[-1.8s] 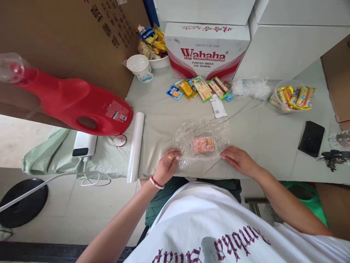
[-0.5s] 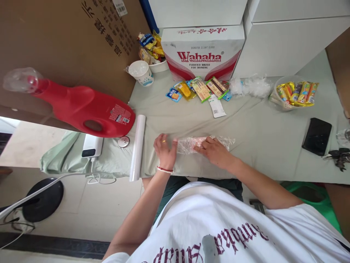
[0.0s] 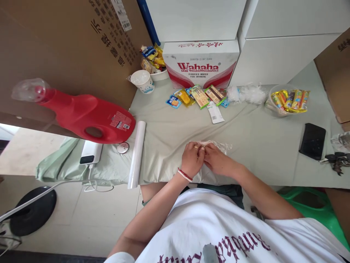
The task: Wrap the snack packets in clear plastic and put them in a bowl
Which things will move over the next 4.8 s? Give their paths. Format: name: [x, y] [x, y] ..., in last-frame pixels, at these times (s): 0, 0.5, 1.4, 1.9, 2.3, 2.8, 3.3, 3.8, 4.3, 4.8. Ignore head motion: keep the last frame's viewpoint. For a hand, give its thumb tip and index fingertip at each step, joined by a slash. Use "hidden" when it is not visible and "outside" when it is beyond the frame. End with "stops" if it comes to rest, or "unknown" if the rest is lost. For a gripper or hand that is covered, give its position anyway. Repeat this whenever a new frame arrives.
pink snack packet: [206, 147] [203, 147] [240, 116] [280, 96] [274, 99] [283, 97] stops
clear plastic wrap sheet: [211, 147] [207, 148] [241, 115] [280, 95] [274, 98] [283, 97] stops
white paper cup with blue print: [143, 81] [143, 81] [143, 81] [143, 81] [143, 81] [143, 81] [153, 84] [207, 133] [211, 136] [211, 136]
crumpled wad of clear plastic: hidden hidden hidden hidden hidden hidden hidden hidden [217, 128] [242, 83]
left hand: [202, 149]/[204, 148] [200, 159]/[204, 148] [178, 160]/[180, 157] [178, 159]/[180, 157] [178, 160]/[182, 158] [150, 100]/[146, 95] [157, 95]/[156, 94] [200, 148]/[205, 144] [194, 149]/[195, 137] [189, 158]/[191, 150]
right hand: [203, 160]/[198, 161] [220, 145]/[220, 144] [250, 115]/[249, 107] [287, 95]/[288, 94] [277, 96]/[283, 96] [247, 140]/[246, 136] [248, 137]/[246, 133] [207, 139]/[202, 131] [219, 129]/[218, 117] [245, 77]/[256, 77]

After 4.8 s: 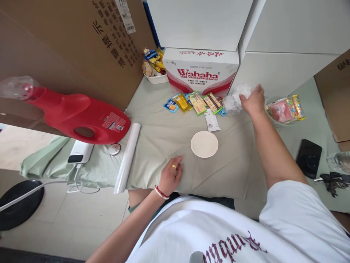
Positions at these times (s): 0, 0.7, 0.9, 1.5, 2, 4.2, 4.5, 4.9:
white paper cup with blue print: [205, 145] [340, 118] hidden hidden hidden hidden hidden hidden
white bowl of snack packets: [155, 68] [155, 68] [155, 68] [155, 68] [155, 73] [167, 128] stops
left hand: [180, 166]/[184, 158] [180, 168]/[185, 166] [180, 170]/[185, 167] [156, 102]/[157, 97] [161, 87]/[156, 79] unknown
right hand: [243, 88]/[254, 88] [321, 132]/[327, 130] unknown

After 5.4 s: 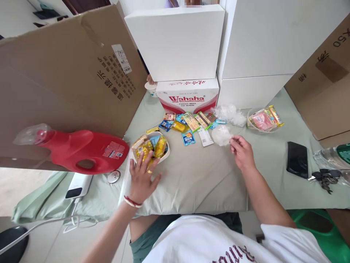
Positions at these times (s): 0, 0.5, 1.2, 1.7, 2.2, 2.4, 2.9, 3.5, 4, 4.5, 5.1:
clear plastic wrap sheet: [222, 135] [201, 168] [194, 169] [198, 169] [199, 168] [204, 183] [192, 180] [193, 186] [195, 198] [210, 174] [187, 186]
left hand: [160, 173]/[162, 162] [204, 170]/[200, 167] [192, 170]/[191, 170] [186, 168]/[186, 174] [184, 170]/[183, 172] [187, 172]/[186, 173] [175, 170]/[174, 173] [180, 177]/[178, 173] [188, 177]/[188, 164] [179, 173]/[175, 173] [187, 173]/[185, 175]
right hand: [229, 139]/[229, 139] [205, 176]/[205, 172] [224, 148]/[227, 139] [212, 165]/[213, 166] [220, 167]/[221, 165] [214, 168]/[218, 153] [218, 167]/[217, 166] [208, 170]/[209, 171] [200, 181]/[188, 177] [211, 167]/[210, 161] [203, 190]/[196, 191]

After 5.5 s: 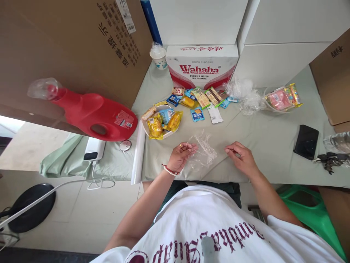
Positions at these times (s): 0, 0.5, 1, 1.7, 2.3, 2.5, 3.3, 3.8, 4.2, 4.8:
clear plastic wrap sheet: [201, 152] [200, 151] [201, 144] [211, 146] [207, 148] [206, 152] stops
green-edged wafer packet: [214, 96] [214, 96] [214, 96] [214, 96] [214, 96] [214, 96] [214, 96] [211, 94] [207, 128] [216, 145]
left hand: [193, 149]/[190, 148] [185, 152]/[181, 150] [179, 147]/[176, 142] [188, 147]/[193, 143] [187, 141]/[193, 136] [192, 145]/[198, 141] [186, 149]/[193, 141] [190, 149]/[194, 140] [194, 155]/[195, 142] [195, 156]/[194, 143]
right hand: [225, 152]/[221, 151] [220, 133]/[221, 135] [225, 133]/[225, 135] [231, 132]/[229, 130] [193, 178]/[188, 170] [191, 178]/[187, 169] [200, 105]/[204, 97] [212, 102]/[217, 93] [212, 137]/[211, 123] [226, 152]/[217, 139]

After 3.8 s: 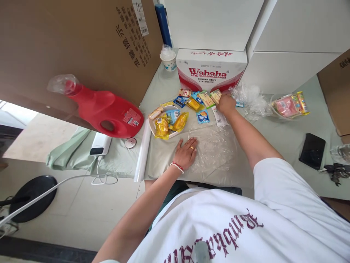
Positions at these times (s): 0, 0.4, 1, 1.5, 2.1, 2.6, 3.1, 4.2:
clear plastic wrap sheet: [213, 153] [213, 153] [213, 153] [213, 153] [213, 143] [217, 142] [213, 147] [219, 146]
green-edged wafer packet: [218, 97] [213, 131] [221, 148] [212, 145] [212, 145] [214, 145] [208, 145] [214, 145]
left hand: [195, 150]/[198, 142] [198, 157]/[199, 144] [199, 158]/[198, 144] [183, 168]/[194, 156] [187, 136]/[186, 138] [199, 156]/[204, 147] unknown
right hand: [218, 105]/[224, 96] [217, 139]/[217, 125] [230, 155]/[222, 142] [227, 173]/[221, 158] [232, 134]/[229, 135] [208, 128]/[206, 126] [212, 153]/[202, 149] [230, 146]/[231, 146]

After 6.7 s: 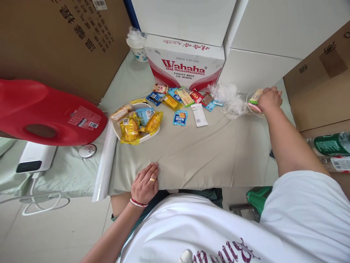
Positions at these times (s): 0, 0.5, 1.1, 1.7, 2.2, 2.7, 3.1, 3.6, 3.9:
clear plastic wrap sheet: [256, 96] [264, 96] stops
green-edged wafer packet: [256, 96] [264, 96] stops
clear plastic wrap sheet: [234, 109] [234, 103] [198, 156] [191, 150] [190, 150] [186, 154] [191, 150] [194, 148] [203, 149]
left hand: [155, 176]/[162, 168] [155, 176]/[161, 169] [197, 159]/[187, 147] [173, 155]/[169, 156] [161, 156]/[168, 155] [167, 145]/[166, 152] [158, 149]/[158, 152] [172, 159]/[177, 153] [180, 169]/[178, 152]
right hand: [266, 86]/[267, 94] [234, 114]/[232, 114] [205, 156]/[206, 157] [212, 156]/[214, 157] [195, 159]/[191, 158] [206, 169]/[199, 169] [229, 155]/[228, 150] [212, 152]/[211, 147] [231, 153]/[231, 149]

